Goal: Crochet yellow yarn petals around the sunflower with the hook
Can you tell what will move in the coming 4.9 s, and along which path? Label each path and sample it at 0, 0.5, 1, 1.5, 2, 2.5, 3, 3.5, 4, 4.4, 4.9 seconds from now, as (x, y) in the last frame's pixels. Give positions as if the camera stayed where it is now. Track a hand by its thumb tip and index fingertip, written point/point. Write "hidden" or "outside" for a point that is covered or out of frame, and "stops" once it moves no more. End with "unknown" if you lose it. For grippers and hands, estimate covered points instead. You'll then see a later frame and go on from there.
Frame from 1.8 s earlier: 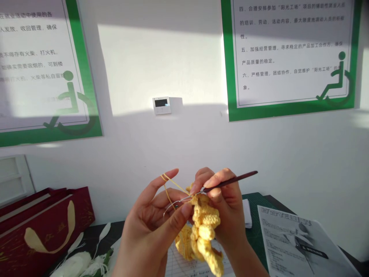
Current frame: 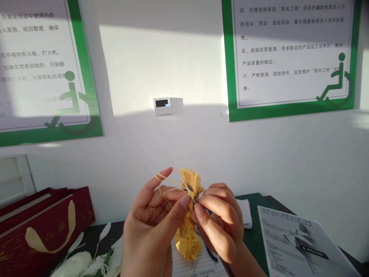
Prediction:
crochet hook with dark red handle: (210, 235) (220, 178) (220, 232) (241, 187) (215, 180) (223, 186) (236, 188) (220, 192) (218, 224) (219, 230) (216, 182)
yellow crocheted sunflower: (190, 204) (198, 223) (193, 210) (196, 234) (197, 228) (201, 230) (191, 233) (196, 218) (190, 213) (195, 225) (207, 228)
left hand: (190, 193)/(169, 170) (190, 193)/(175, 174) (193, 194)/(184, 175) (192, 197)/(185, 181) (196, 198)/(179, 171) (202, 200)/(187, 183) (197, 201)/(188, 182) (196, 198)/(182, 191) (193, 195)/(176, 168) (192, 194)/(178, 171) (196, 196)/(179, 173)
right hand: (200, 204)/(194, 211) (213, 173)/(211, 189) (207, 200)/(202, 204) (231, 188)/(228, 193) (210, 174)/(210, 192) (208, 186)/(214, 194) (227, 186)/(224, 191) (197, 191)/(206, 192) (199, 199)/(192, 211) (200, 199)/(195, 211) (211, 187)/(211, 186)

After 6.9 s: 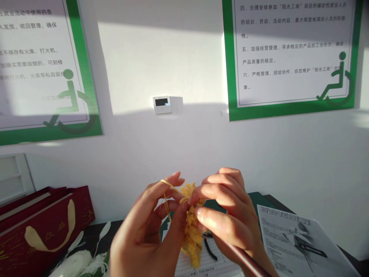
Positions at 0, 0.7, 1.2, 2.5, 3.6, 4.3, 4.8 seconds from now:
crochet hook with dark red handle: (231, 246) (228, 242) (211, 232) (239, 234) (216, 186) (235, 186) (211, 182)
yellow crocheted sunflower: (193, 222) (192, 207) (191, 194) (200, 218) (199, 231) (191, 239) (197, 224)
left hand: (190, 199)/(176, 182) (189, 199)/(174, 181) (190, 191)/(177, 174) (193, 197)/(188, 179) (194, 199)/(181, 179) (196, 204)/(188, 188) (198, 195)/(183, 181)
right hand: (205, 204)/(198, 222) (205, 199)/(198, 209) (202, 200)/(197, 204) (213, 205)/(209, 211) (202, 187)/(209, 192) (227, 186)/(222, 191) (200, 183)/(198, 188)

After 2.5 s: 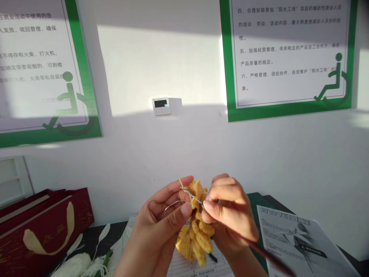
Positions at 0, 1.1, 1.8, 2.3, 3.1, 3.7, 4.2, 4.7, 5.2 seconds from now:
crochet hook with dark red handle: (238, 234) (215, 187) (233, 187) (209, 183) (211, 182) (221, 190) (222, 178) (241, 186) (225, 244)
yellow crocheted sunflower: (199, 219) (198, 232) (190, 240) (196, 225) (193, 218) (199, 227) (203, 230) (198, 230) (193, 222)
left hand: (192, 198)/(187, 180) (193, 200)/(181, 181) (195, 205)/(187, 189) (197, 196)/(182, 182) (188, 195)/(173, 175) (191, 197)/(180, 175) (190, 197)/(184, 181) (191, 198)/(183, 182) (189, 198)/(178, 187)
right hand: (211, 206)/(207, 212) (201, 188)/(207, 193) (225, 187)/(221, 192) (199, 185)/(197, 189) (198, 184)/(198, 187) (205, 191)/(204, 193) (216, 182)/(213, 184) (218, 193)/(215, 197) (202, 207)/(197, 226)

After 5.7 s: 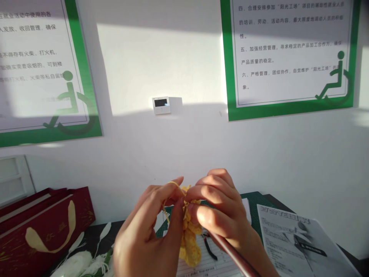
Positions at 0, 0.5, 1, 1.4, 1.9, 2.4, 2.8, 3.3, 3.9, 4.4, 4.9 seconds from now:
crochet hook with dark red handle: (222, 242) (207, 244) (233, 231) (204, 230) (231, 182) (227, 216) (236, 209) (214, 184) (206, 231) (226, 226) (209, 228)
yellow crocheted sunflower: (190, 219) (189, 202) (188, 208) (184, 199) (191, 222) (188, 217) (194, 229) (189, 231) (184, 222) (186, 228) (185, 216)
left hand: (178, 201)/(184, 190) (181, 200)/(175, 187) (186, 192)/(176, 177) (188, 191)/(177, 176) (185, 195)/(177, 183) (186, 193)/(177, 180) (190, 200)/(190, 186) (188, 199)/(181, 188) (183, 193)/(175, 185) (190, 197)/(181, 186) (190, 193)/(178, 180)
right hand: (195, 206)/(194, 222) (195, 208)/(190, 229) (201, 206)/(198, 213) (200, 203)/(193, 215) (217, 184)/(213, 190) (197, 196)/(198, 199) (216, 202)/(214, 208) (205, 180)/(208, 192) (199, 200)/(189, 204) (203, 205)/(198, 214) (201, 206)/(196, 205)

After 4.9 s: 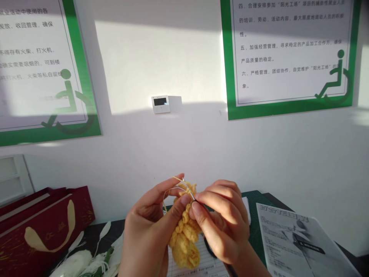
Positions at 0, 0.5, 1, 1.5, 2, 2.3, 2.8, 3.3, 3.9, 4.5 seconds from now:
crochet hook with dark red handle: (209, 227) (240, 195) (210, 182) (210, 181) (211, 181) (211, 180) (210, 179) (210, 177) (223, 178) (213, 178)
yellow crocheted sunflower: (184, 215) (185, 233) (194, 224) (200, 226) (198, 224) (199, 223) (197, 221) (194, 215) (201, 208) (206, 227)
left hand: (189, 192)/(178, 179) (192, 199)/(182, 183) (193, 191)/(183, 181) (194, 194)/(183, 182) (193, 193)/(182, 181) (193, 194)/(184, 182) (191, 194)/(183, 182) (178, 191)/(181, 185) (166, 184)/(175, 206) (187, 192)/(155, 152)
right hand: (201, 205)/(196, 204) (223, 194)/(222, 196) (198, 184)/(198, 186) (199, 184)/(199, 185) (199, 183)/(198, 185) (198, 180)/(198, 183) (197, 179)/(197, 183) (197, 178)/(197, 183) (213, 174)/(213, 176) (203, 182)/(202, 184)

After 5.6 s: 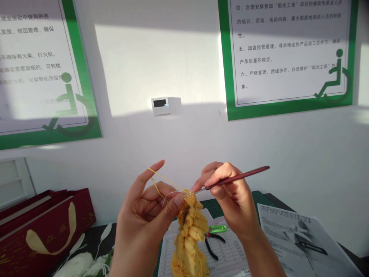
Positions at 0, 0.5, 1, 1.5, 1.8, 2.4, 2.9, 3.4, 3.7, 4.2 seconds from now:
crochet hook with dark red handle: (229, 180) (225, 240) (229, 232) (229, 224) (229, 226) (235, 219) (209, 229) (217, 176) (216, 183) (239, 188)
yellow crocheted sunflower: (191, 229) (192, 219) (188, 211) (193, 209) (193, 208) (190, 214) (185, 199) (191, 222) (198, 227) (202, 226)
left hand: (186, 191)/(162, 162) (186, 190)/(158, 164) (185, 191)/(160, 166) (179, 194)/(170, 166) (180, 194)/(175, 177) (185, 190)/(157, 166) (187, 188)/(149, 164) (187, 192)/(162, 162) (190, 192)/(162, 162) (193, 196)/(183, 167)
right hand: (212, 183)/(210, 189) (206, 202)/(197, 213) (202, 194)/(198, 211) (204, 192)/(196, 203) (204, 191)/(198, 205) (203, 195)/(196, 203) (197, 197)/(192, 206) (215, 175)/(211, 186) (201, 184)/(209, 188) (224, 188)/(223, 191)

